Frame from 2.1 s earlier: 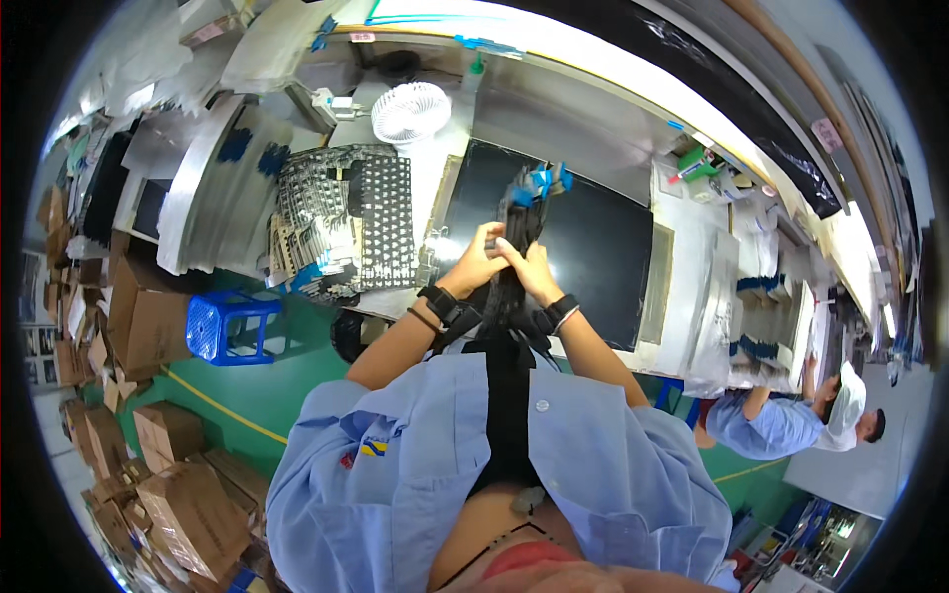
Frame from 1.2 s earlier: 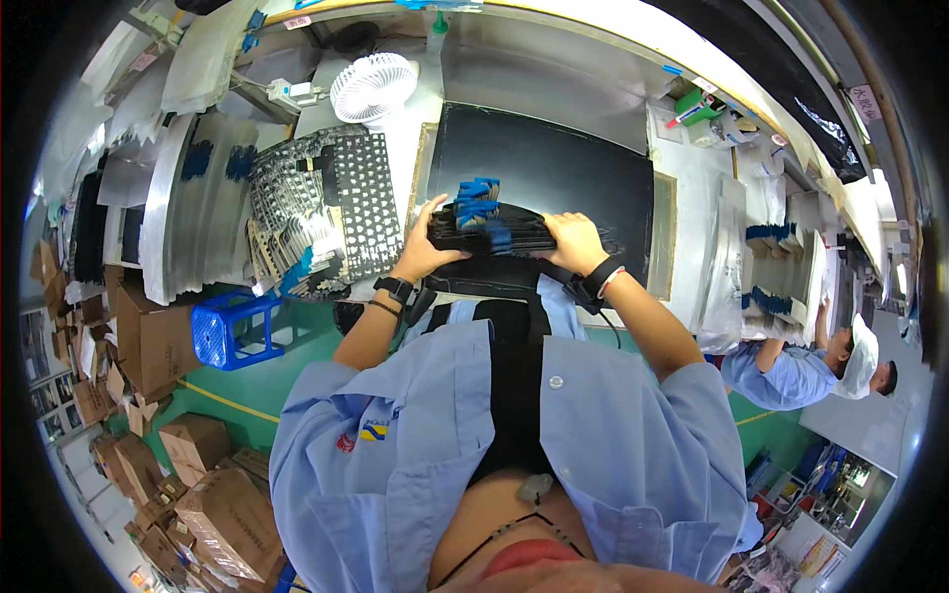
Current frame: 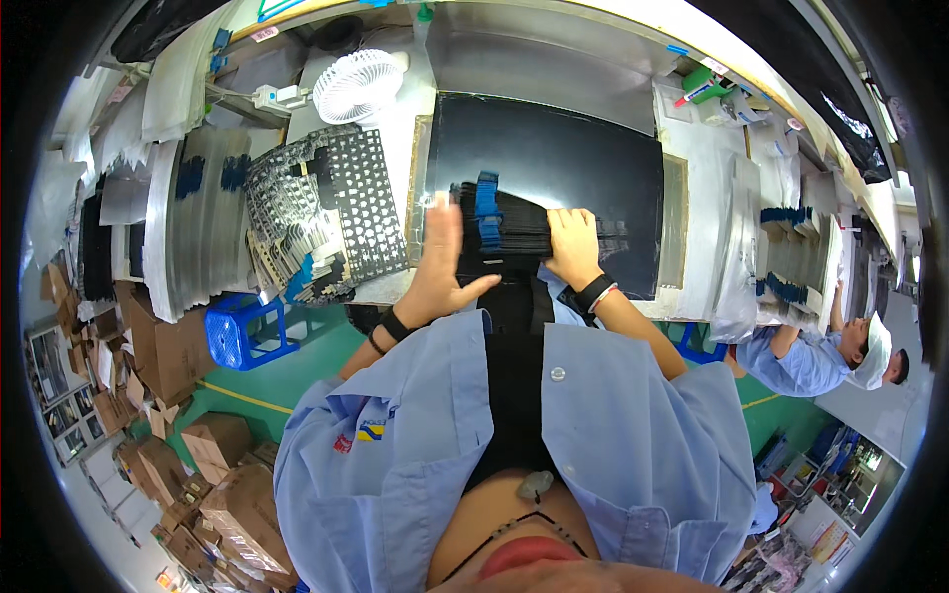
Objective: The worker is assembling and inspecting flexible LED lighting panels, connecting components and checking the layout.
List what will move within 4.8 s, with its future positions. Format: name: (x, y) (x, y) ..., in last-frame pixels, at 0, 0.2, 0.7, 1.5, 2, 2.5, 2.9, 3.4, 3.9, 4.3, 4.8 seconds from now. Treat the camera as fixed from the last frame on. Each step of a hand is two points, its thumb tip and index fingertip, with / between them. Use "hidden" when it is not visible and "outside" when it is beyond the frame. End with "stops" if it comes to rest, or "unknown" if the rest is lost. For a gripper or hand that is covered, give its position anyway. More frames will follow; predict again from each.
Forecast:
stack of black perforated keyboard films with blue tabs: (526, 231) (528, 233) (519, 229) (529, 228) (537, 217) (534, 151) (527, 159) (513, 161) (534, 161) stops
left hand: (493, 283)/(465, 214) (469, 274)/(445, 210) (478, 251)/(461, 199) (495, 266)/(451, 183) (468, 238)/(442, 188) (470, 135)/(488, 144) (472, 169)/(476, 154) (455, 184)/(422, 166) (378, 225)/(340, 218) (372, 218)/(340, 217) (389, 245)/(382, 240)
right hand: (547, 248)/(546, 210) (549, 248)/(550, 214) (529, 260)/(552, 202) (547, 243)/(548, 202) (560, 222)/(557, 201) (565, 155)/(557, 138) (556, 201)/(553, 157) (539, 155)/(546, 127) (401, 244)/(398, 212) (394, 238)/(398, 206) (411, 198)/(407, 186)

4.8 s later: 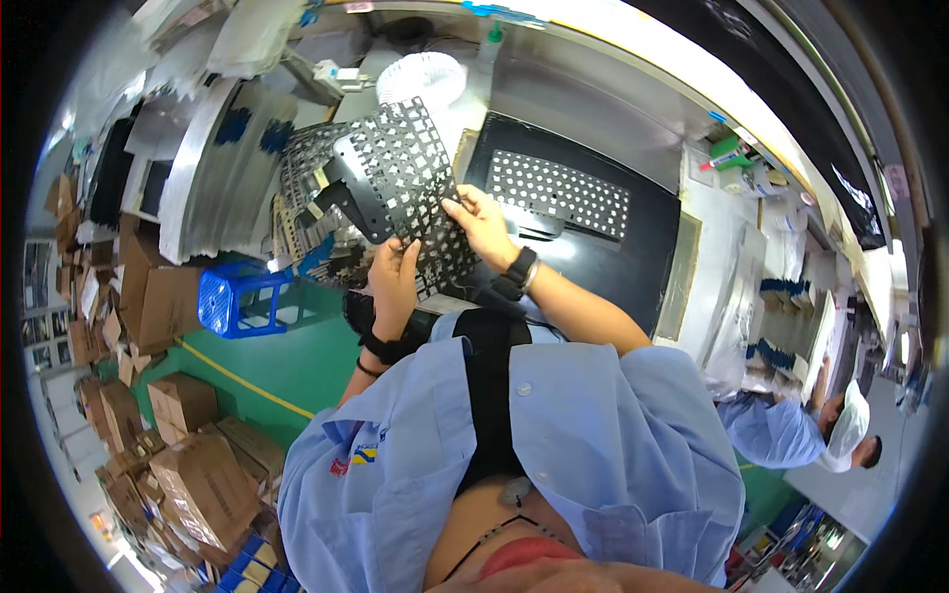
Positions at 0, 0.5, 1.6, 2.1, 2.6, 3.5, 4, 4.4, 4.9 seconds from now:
stack of black perforated keyboard films with blue tabs: (559, 194) (559, 194) (541, 175) (548, 179) (575, 191) (560, 196) (562, 194) (566, 191) (571, 181)
single black perforated keyboard film: (411, 188) (547, 193) hidden hidden hidden hidden hidden hidden hidden
left hand: (415, 244)/(409, 239) (467, 251)/(466, 234) (478, 211)/(469, 223) (502, 191)/(499, 205) (502, 228)/(512, 232) (509, 231)/(516, 231) (512, 234)/(515, 221) stops
right hand: (447, 204)/(444, 193) (573, 181)/(570, 168) (505, 220)/(500, 232) (500, 219)/(491, 231) (521, 239)/(515, 232) (516, 240)/(514, 236) (525, 237)/(523, 229) (519, 247)/(548, 221) (517, 244)/(516, 211)

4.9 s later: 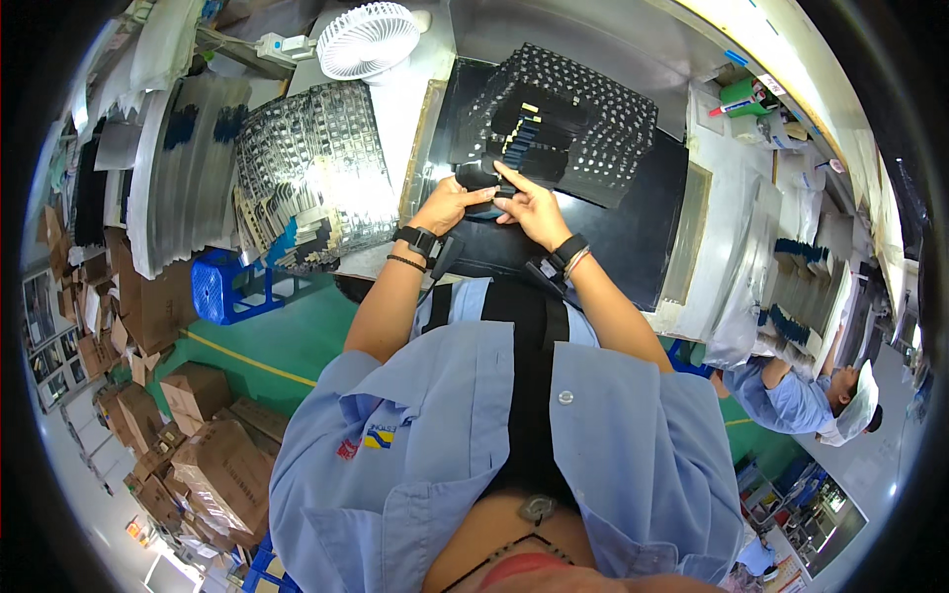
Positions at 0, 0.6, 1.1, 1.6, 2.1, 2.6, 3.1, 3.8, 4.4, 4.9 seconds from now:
right hand: (500, 203)/(496, 165) (504, 199)/(492, 176) (505, 203)/(492, 180) (501, 200)/(488, 177) (499, 203)/(487, 182) (500, 203)/(489, 182) (497, 205)/(492, 178) (498, 210)/(493, 174) stops

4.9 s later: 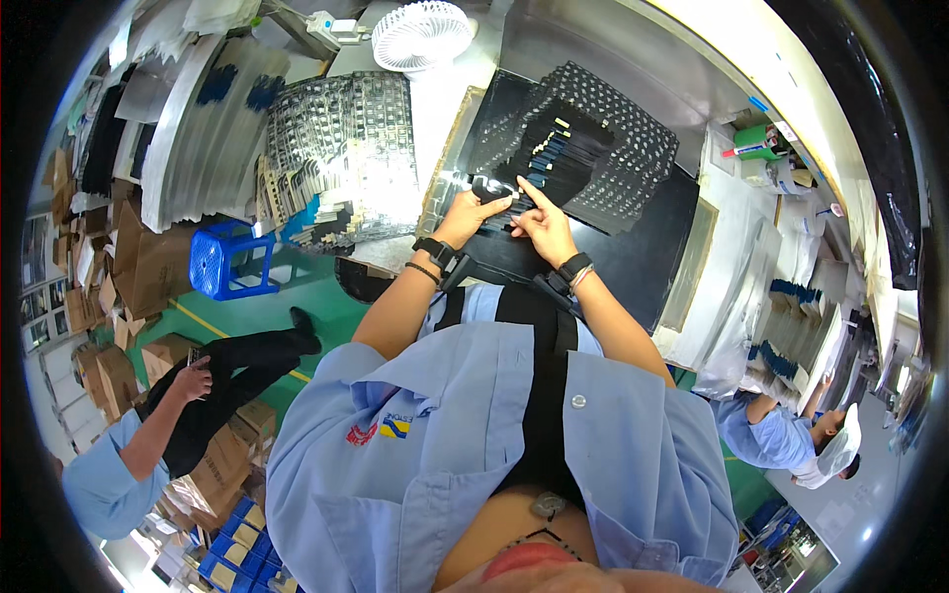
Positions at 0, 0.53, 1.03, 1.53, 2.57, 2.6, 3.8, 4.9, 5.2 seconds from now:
left hand: (508, 202)/(513, 193) (515, 200)/(509, 202) (520, 194)/(517, 193) (524, 193)/(516, 194) (523, 190)/(511, 197) (523, 188)/(509, 198) (524, 187)/(507, 199) (525, 200)/(517, 202) (438, 236)/(446, 237)
right hand: (516, 221)/(520, 178) (539, 232)/(529, 213) (556, 237)/(549, 222) (561, 210)/(555, 208) (553, 231)/(547, 219) (552, 231)/(546, 219) (555, 230)/(550, 217) (556, 243)/(550, 235) (550, 246)/(544, 237)

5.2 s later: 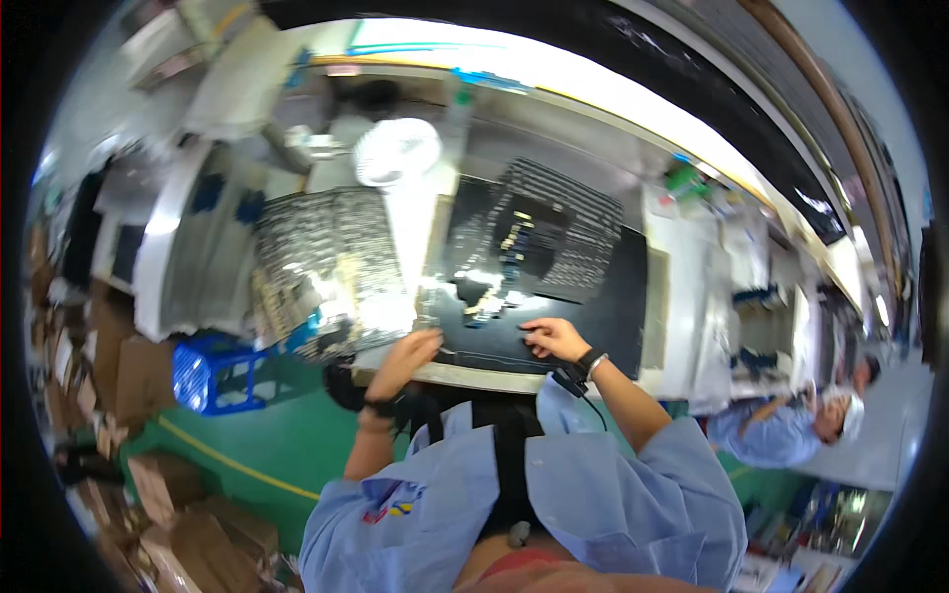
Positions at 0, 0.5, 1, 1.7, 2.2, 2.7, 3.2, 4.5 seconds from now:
stack of black perforated keyboard films with blue tabs: (546, 237) (544, 240) (527, 237) (532, 235) (527, 220) (517, 212) (502, 213) (505, 294)
left hand: (433, 342)/(439, 343) (452, 467)/(446, 470) (459, 439)/(451, 432) (416, 495)/(410, 496) (443, 424)/(439, 420) (458, 386)/(450, 373) (447, 386)/(419, 374) (471, 382)/(459, 382)
right hand: (533, 335)/(526, 328) (567, 201)/(572, 177) (533, 227)/(541, 197) (549, 226)/(556, 200) (553, 224)/(556, 196) (537, 203)/(542, 179) (535, 214)/(531, 195) (538, 296)/(535, 269)

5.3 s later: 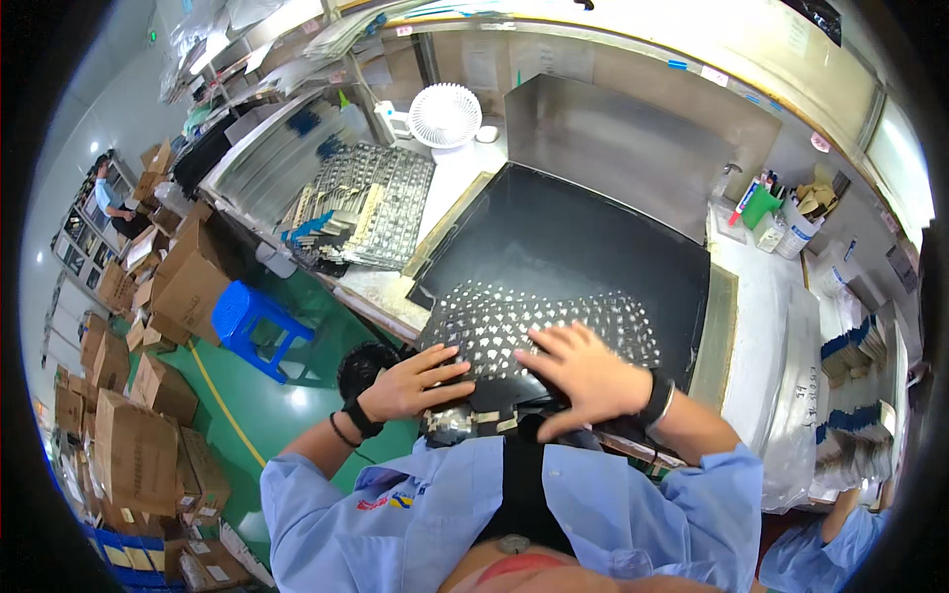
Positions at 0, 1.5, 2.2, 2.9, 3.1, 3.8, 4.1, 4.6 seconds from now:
stack of black perforated keyboard films with blue tabs: (531, 341) (571, 251) (585, 222) (585, 210) (590, 202) (597, 218) (599, 225) (591, 220)
left hand: (437, 401)/(467, 388) (543, 212)/(536, 192) (552, 217)/(545, 168) (561, 231)/(532, 157) (571, 229)/(539, 159) (569, 231)/(541, 165) (572, 232)/(551, 171) (562, 229)/(544, 174)
right hand: (543, 419)/(524, 339) (620, 259)/(616, 167) (629, 251)/(633, 164) (601, 254)/(628, 200) (607, 243)/(632, 199) (607, 248)/(622, 189) (615, 251)/(634, 191) (610, 250)/(628, 198)

